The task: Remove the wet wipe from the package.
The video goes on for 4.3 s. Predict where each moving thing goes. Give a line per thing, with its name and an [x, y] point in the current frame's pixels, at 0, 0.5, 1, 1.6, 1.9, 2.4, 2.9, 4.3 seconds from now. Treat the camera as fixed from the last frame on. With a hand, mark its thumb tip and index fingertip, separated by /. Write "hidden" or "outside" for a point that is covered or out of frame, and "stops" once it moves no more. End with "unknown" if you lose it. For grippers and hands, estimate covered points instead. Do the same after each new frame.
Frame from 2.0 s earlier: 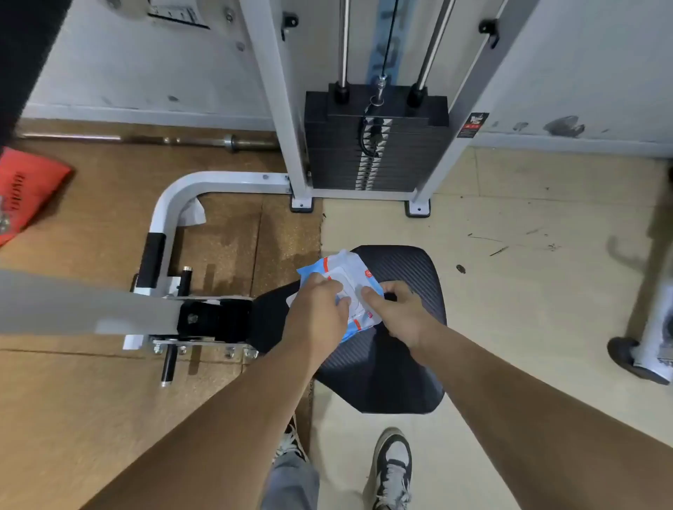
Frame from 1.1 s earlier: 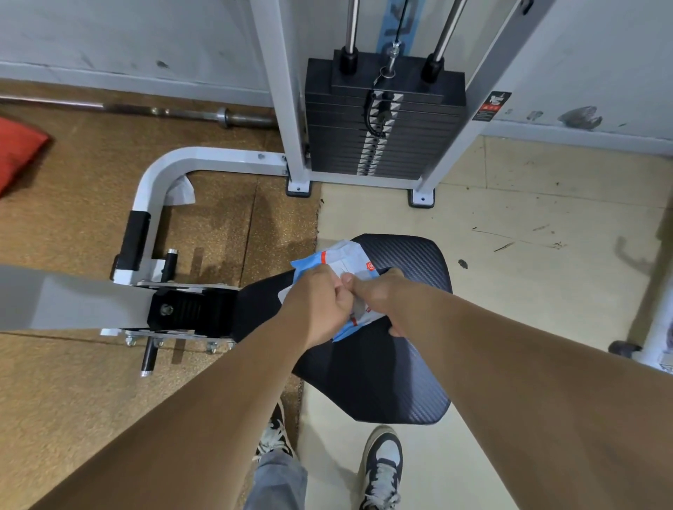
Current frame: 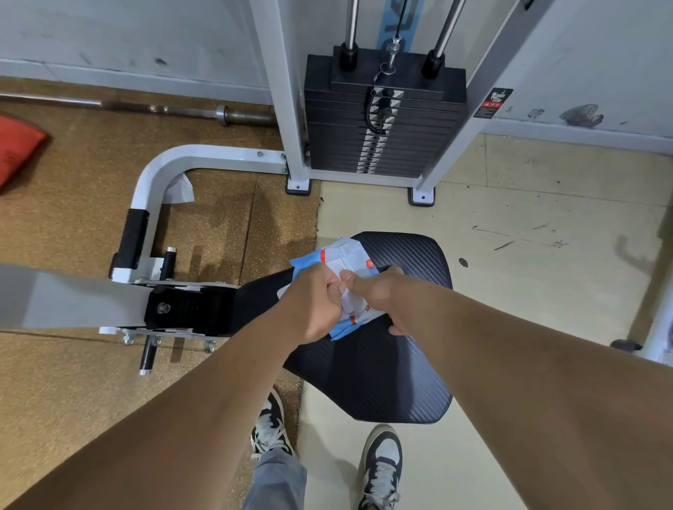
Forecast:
white wet wipe: hidden hidden [334, 275] [321, 279] [334, 283] [310, 281] [338, 297] hidden
blue and white wet wipe package: [336, 282] [341, 283] [340, 279] [337, 281] [338, 277] [338, 279] [351, 258] [332, 305]
left hand: [333, 283]/[332, 292] [327, 258]/[330, 264] [333, 284]/[334, 302] [300, 270]/[302, 265] [335, 293]/[331, 285] [308, 269]/[312, 276] [285, 234]/[293, 238] unknown

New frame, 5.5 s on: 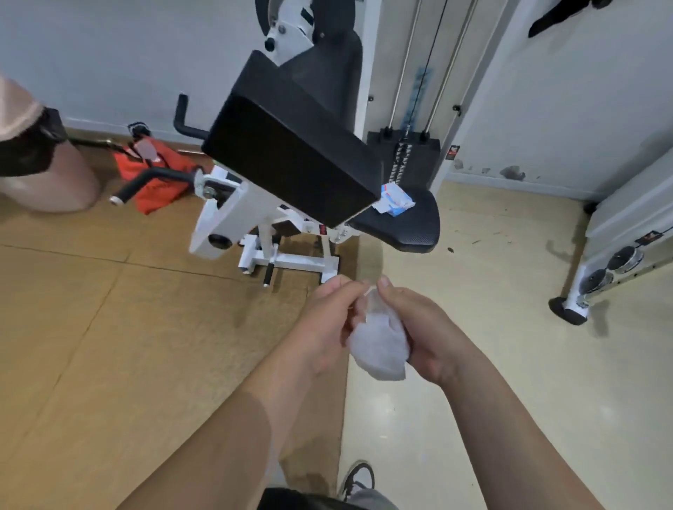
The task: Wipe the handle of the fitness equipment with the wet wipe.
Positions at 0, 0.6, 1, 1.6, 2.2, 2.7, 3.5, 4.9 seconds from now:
white wet wipe: [379, 339] [114, 248] [113, 161] [150, 142] [173, 129] [188, 151] [191, 176] [198, 183]
left hand: [373, 286]/[360, 301] [108, 203]/[136, 211] [110, 114]/[110, 124] [153, 105]/[176, 127] [178, 129]/[173, 138] [184, 156]/[170, 161] [187, 179]/[187, 176] [184, 184]/[184, 184]
right hand: [378, 280]/[363, 305] [119, 197]/[120, 208] [124, 125]/[124, 143] [197, 99]/[190, 122] [220, 155]/[245, 151] [223, 158]/[249, 153] [223, 157]/[250, 153] [225, 166]/[253, 153]

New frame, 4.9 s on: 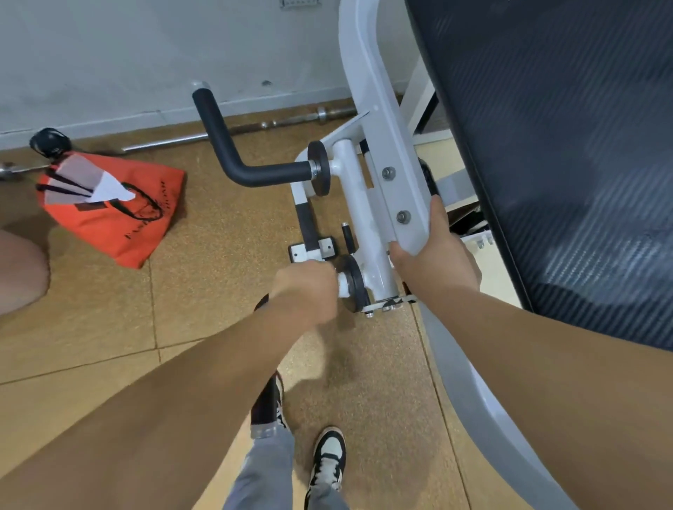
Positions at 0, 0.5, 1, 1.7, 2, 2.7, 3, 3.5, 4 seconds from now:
white wet wipe: [342, 284] [343, 284] [328, 300] [334, 286] [327, 288] [315, 290] [300, 293] [284, 301] [277, 308]
left hand: [317, 295]/[319, 296] [320, 295]/[321, 296] [339, 317]/[322, 312] [300, 293]/[303, 291] [313, 317]/[302, 312] [288, 312]/[287, 306] [283, 314]/[280, 313] [293, 326]/[291, 325] [282, 335]/[267, 318]
right hand: [398, 241]/[443, 196] [400, 239]/[445, 193] [399, 242]/[442, 194] [400, 242]/[442, 193] [400, 241]/[443, 194] [399, 243]/[441, 194] [400, 242]/[441, 194] [405, 289]/[454, 282] [401, 286]/[445, 285]

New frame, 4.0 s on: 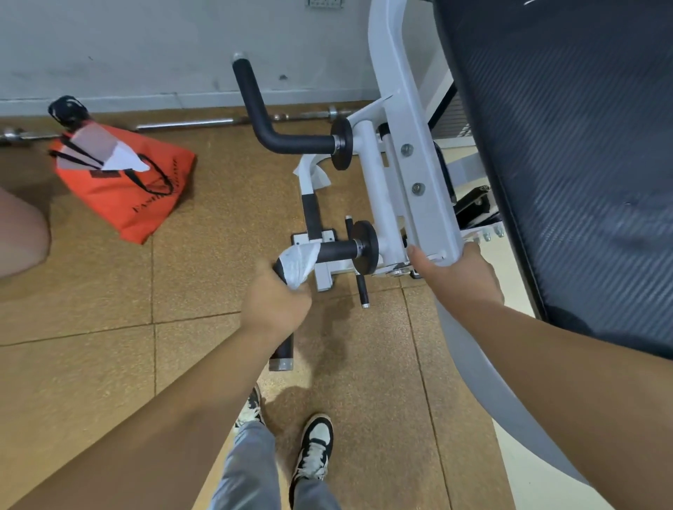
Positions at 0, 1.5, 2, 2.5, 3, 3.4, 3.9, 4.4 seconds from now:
white wet wipe: [298, 263] [287, 259] [286, 264] [285, 275] [283, 278] [296, 306] [299, 300] [284, 344]
left hand: [301, 287]/[286, 272] [295, 270]/[279, 260] [315, 273]/[306, 284] [305, 290]/[307, 303] [303, 301]/[303, 302] [301, 296]/[303, 291] [296, 286]/[298, 283] [284, 303]/[292, 336]

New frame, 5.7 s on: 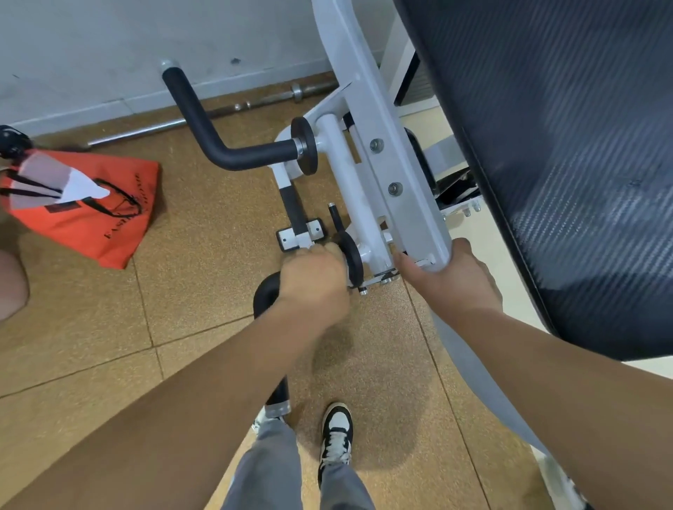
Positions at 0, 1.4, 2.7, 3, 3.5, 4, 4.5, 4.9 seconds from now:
white wet wipe: hidden [322, 278] [260, 340] [244, 367] [335, 248] [291, 297] [315, 450] [263, 311]
left hand: [335, 282]/[328, 264] [327, 263]/[297, 289] [254, 346]/[268, 336] [238, 378]/[241, 366] [315, 266]/[325, 250] [268, 328]/[293, 279] [307, 460]/[313, 429] [264, 309]/[270, 329]
right hand: [402, 253]/[439, 255] [399, 255]/[437, 254] [399, 258]/[436, 256] [399, 258]/[436, 258] [399, 254]/[438, 251] [399, 258]/[438, 258] [418, 286]/[469, 251] [431, 304]/[444, 245]

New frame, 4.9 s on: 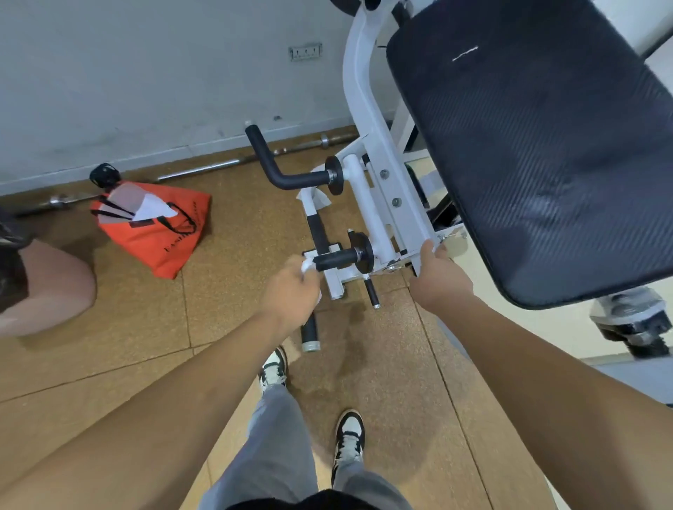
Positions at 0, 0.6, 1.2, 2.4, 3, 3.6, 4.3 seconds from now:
white wet wipe: [309, 267] [356, 253] [306, 243] [309, 279] [315, 305] [324, 321] [339, 213]
left hand: [310, 265]/[313, 279] [346, 253]/[357, 252] [289, 253]/[299, 251] [284, 297]/[310, 271] [295, 327]/[312, 313] [315, 327]/[325, 327] [310, 207]/[324, 205]
right hand: [422, 281]/[431, 240] [411, 267]/[431, 242] [411, 272]/[434, 239] [405, 280]/[432, 239] [399, 296]/[432, 249] [393, 296]/[431, 249] [352, 199]/[352, 206]

